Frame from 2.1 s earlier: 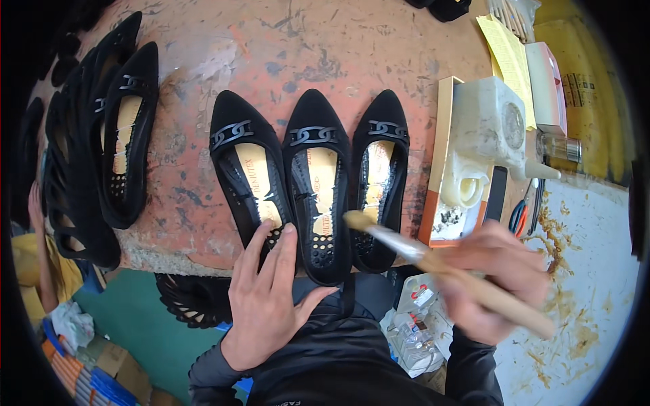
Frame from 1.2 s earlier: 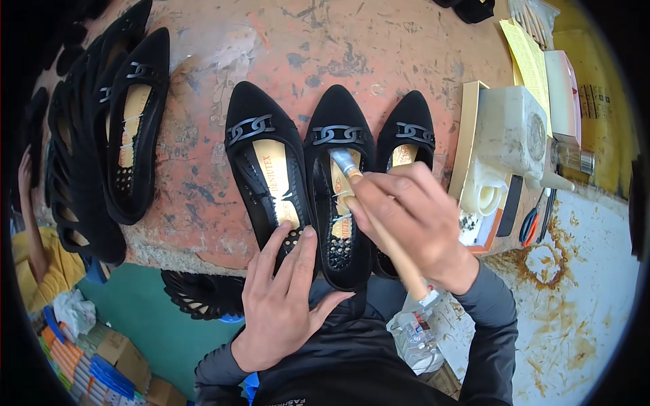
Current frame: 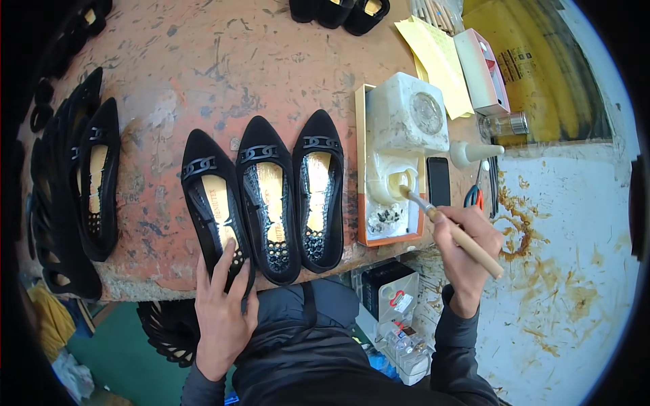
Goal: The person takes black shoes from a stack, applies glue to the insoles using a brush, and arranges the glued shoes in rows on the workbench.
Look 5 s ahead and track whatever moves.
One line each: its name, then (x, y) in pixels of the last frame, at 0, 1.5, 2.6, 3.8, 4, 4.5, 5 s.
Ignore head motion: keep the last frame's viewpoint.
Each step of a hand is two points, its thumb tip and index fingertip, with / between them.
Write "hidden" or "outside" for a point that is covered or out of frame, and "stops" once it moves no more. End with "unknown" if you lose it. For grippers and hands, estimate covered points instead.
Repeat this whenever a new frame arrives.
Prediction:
wooden-handled glue brush: (451, 230) (278, 303) (369, 225) (445, 223) (472, 224) (446, 227) (453, 229)
black flat shoe with chain buckle: (215, 211) hidden (220, 213) outside stops
black flat shoe with chain buckle: (268, 199) (268, 199) (276, 195) (344, 0) stops
black flat shoe with chain buckle: (319, 191) (319, 191) (308, 191) (376, 10) stops
black flat shoe with chain buckle: (99, 181) (99, 181) (99, 181) (99, 181) (99, 181) (118, 160) (267, 175)
black flat shoe with chain buckle: (77, 188) (77, 188) (77, 188) (77, 188) (77, 188) (129, 180) (173, 162)
right hand: (439, 219)/(441, 212) (270, 307)/(256, 294) (364, 212)/(362, 191) (447, 220)/(443, 207) (488, 227)/(477, 216) (459, 228)/(448, 210) (467, 233)/(457, 220)

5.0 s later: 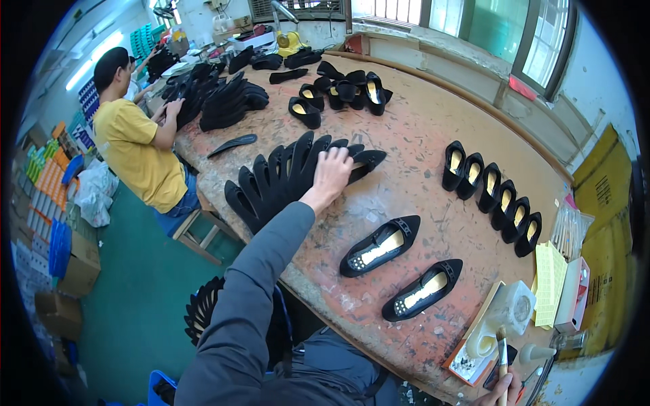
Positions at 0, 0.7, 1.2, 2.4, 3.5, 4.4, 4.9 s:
wooden-handled glue brush: (503, 370) (507, 384) (499, 369) (504, 360) (433, 332) (494, 370) (491, 379)
black flat shoe with chain buckle: (422, 290) (422, 290) (428, 306) (443, 308) stops
black flat shoe with chain buckle: (380, 247) (380, 247) (398, 283) (410, 290) (410, 290) (410, 290) (417, 298)
black flat shoe with chain buckle: (352, 168) (410, 252) (396, 258) (383, 271) (383, 271) (383, 271) (373, 279)
left hand: (344, 168)/(349, 160) (397, 314)/(419, 278) (381, 339)/(395, 323) (387, 365)/(400, 329) (384, 365)/(400, 325) (369, 352)/(382, 329) (368, 352)/(386, 319)
right hand: (509, 372)/(506, 368) (507, 376)/(512, 373) (492, 361)/(496, 359) (510, 362)/(513, 361) (432, 329)/(442, 314) (490, 363)/(494, 358) (489, 371)/(495, 365)

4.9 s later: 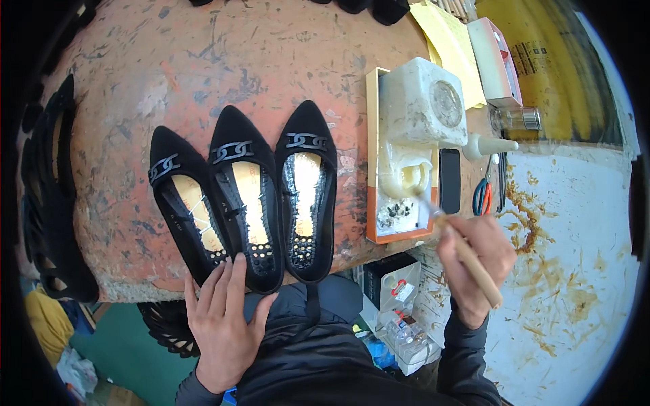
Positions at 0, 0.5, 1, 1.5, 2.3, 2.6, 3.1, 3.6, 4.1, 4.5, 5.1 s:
wooden-handled glue brush: (457, 247) (390, 264) (311, 299) (280, 229) (458, 203) (458, 237) (455, 249) (266, 245) (276, 261) (275, 304) (430, 221)
black flat shoe with chain buckle: (307, 191) (307, 191) (307, 191) (307, 191) (307, 191) (307, 191) (307, 191) (307, 191) (307, 191) (307, 191) (323, 194)
black flat shoe with chain buckle: (247, 198) (255, 194) (255, 194) (255, 194) (255, 194) (255, 194) (255, 194) (255, 194) (255, 194) (255, 194) (277, 185)
black flat shoe with chain buckle: (189, 206) (204, 202) (204, 202) (204, 202) (204, 202) (211, 207) (222, 213) (230, 208) (226, 209) (221, 212) (221, 205)
left hand: (266, 298)/(238, 257) (273, 300)/(226, 248) (278, 302)/(232, 248) (280, 300)/(232, 247) (257, 282)/(251, 241) (250, 295)/(250, 260) (255, 296)/(191, 243) (271, 301)/(191, 237) (271, 304)/(189, 239) (267, 306)/(190, 244) (331, 267)/(322, 239)
right hand: (447, 231)/(452, 221) (377, 275)/(386, 249) (298, 306)/(288, 290) (273, 223)/(259, 196) (453, 196)/(452, 192) (447, 221)/(450, 213) (443, 240)/(446, 230) (246, 249)/(242, 236) (249, 253)/(238, 239) (266, 293)/(255, 270) (428, 201)/(422, 176)

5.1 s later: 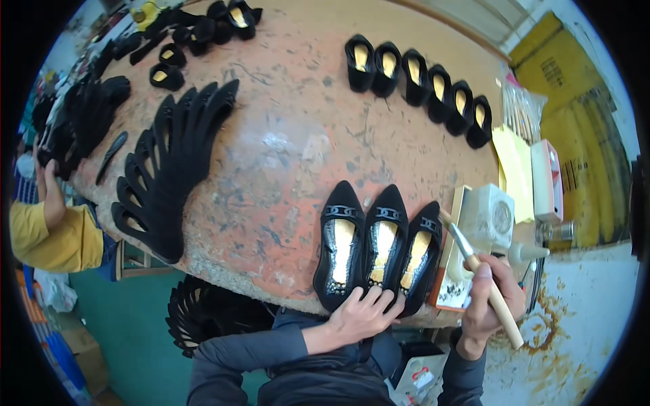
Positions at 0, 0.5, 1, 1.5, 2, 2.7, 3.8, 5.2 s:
wooden-handled glue brush: (481, 278) (504, 274) (502, 266) (504, 285) (505, 286) (504, 304) (493, 309) (414, 292)
black flat shoe with chain buckle: (418, 259) (321, 53) (328, 57) stops
black flat shoe with chain buckle: (384, 247) (287, 46) (308, 51) (298, 55) stops
black flat shoe with chain buckle: (339, 246) (252, 58) (281, 53) (270, 56) stops
black flat shoe with chain buckle: hidden hidden (223, 119) (245, 120) (359, 220) (379, 228) (397, 245) (397, 245)
black flat shoe with chain buckle: hidden hidden hidden (240, 133) (297, 191) (340, 203) (340, 238) (340, 238)
black flat shoe with chain buckle: hidden hidden hidden (230, 147) (235, 164) (299, 203) (304, 228) (304, 228)
left hand: (395, 318)/(400, 294) (329, 92)/(307, 72) (315, 99)/(310, 60) (208, 140)/(216, 123) (335, 181)/(321, 160) (351, 290)/(354, 250) (353, 326)/(348, 276) (361, 328)/(353, 280)
right hand: (482, 266)/(481, 254) (509, 271)/(506, 260) (506, 259)/(501, 250) (500, 285)/(506, 282) (504, 293)/(506, 280) (498, 296)/(500, 293) (487, 297)/(490, 293) (398, 283)/(398, 271)

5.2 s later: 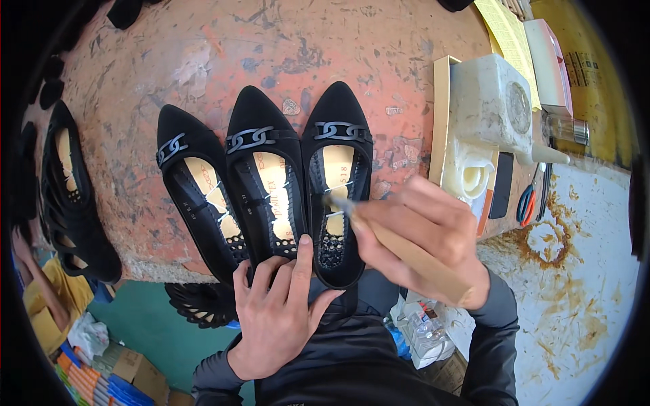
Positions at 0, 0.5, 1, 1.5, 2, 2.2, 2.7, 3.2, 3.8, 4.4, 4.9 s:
wooden-handled glue brush: (396, 246) (370, 259) (511, 210) (511, 248) (511, 264) (418, 275) (351, 297) (338, 231) (518, 249) (500, 256) (508, 248)
black flat shoe with chain buckle: (265, 183) (265, 183) (265, 183) (288, 181) (292, 183) (301, 181) stops
black flat shoe with chain buckle: (201, 195) (201, 195) (201, 195) (222, 191) (218, 187) (219, 188) (219, 188) (219, 188) (219, 188) (258, 195) (254, 196)
left hand: (335, 293)/(303, 238) (330, 292)/(302, 240) (303, 277)/(290, 244) (297, 287)/(283, 265) (312, 290)/(265, 237) (312, 290)/(266, 234) (315, 293)/(271, 236) (315, 292)/(272, 238) (279, 283)/(268, 244) (288, 283)/(278, 237) (294, 287)/(233, 231)
right hand: (369, 232)/(364, 218) (351, 238)/(361, 211) (506, 196)/(505, 192) (500, 232)/(506, 227) (493, 257)/(501, 240) (388, 274)/(399, 247) (341, 299)/(327, 285) (322, 224)/(316, 200) (505, 221)/(509, 207) (499, 233)/(504, 227) (497, 231)/(502, 223)

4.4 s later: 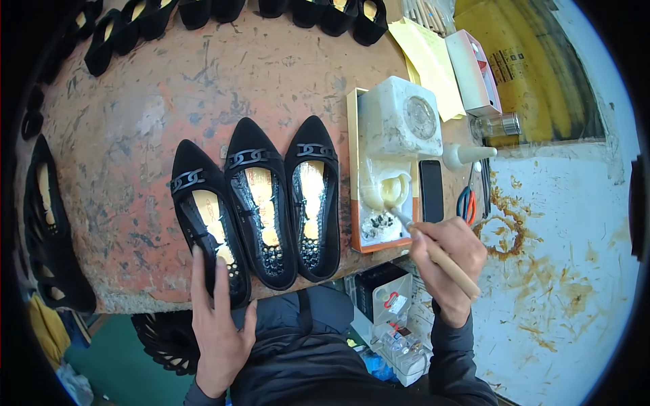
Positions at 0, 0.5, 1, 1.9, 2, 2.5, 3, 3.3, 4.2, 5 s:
wooden-handled glue brush: (433, 251) (439, 242) (253, 247) (254, 269) (261, 316) (386, 230) (476, 233) (476, 225) (449, 210) (452, 230)
black flat shoe with chain buckle: (313, 198) (313, 198) (313, 198) (313, 198) (313, 198) (313, 200) (389, 2) outside outside outside
black flat shoe with chain buckle: (260, 203) (260, 203) (260, 203) (260, 203) (260, 203) (265, 198) outside outside outside outside
black flat shoe with chain buckle: (208, 223) (204, 224) (193, 221) (191, 221) (196, 221) (209, 224) outside outside outside outside
black flat shoe with chain buckle: (47, 193) (47, 193) (47, 193) (47, 193) (47, 193) (47, 193) (47, 193) (47, 193) (106, 118) (238, 168)
black flat shoe with chain buckle: hidden hidden hidden hidden hidden hidden hidden hidden (109, 136) (191, 165)
black flat shoe with chain buckle: hidden hidden hidden hidden hidden hidden hidden hidden (103, 161) (143, 175)
left hand: (244, 305)/(227, 260) (249, 308)/(190, 256) (259, 306)/(190, 249) (257, 310)/(183, 252) (258, 310)/(188, 253) (324, 295)/(321, 258) (366, 60)/(353, 27) (378, 35)/outside (85, 158)/(83, 149) (184, 204)/(163, 169)
right hand: (427, 230)/(430, 224) (424, 229)/(428, 221) (235, 254)/(229, 241) (246, 261)/(234, 238) (254, 299)/(241, 279) (375, 209)/(372, 194) (478, 226)/(473, 213) (482, 218)/(473, 208) (467, 224)/(457, 211) (445, 223)/(445, 213)

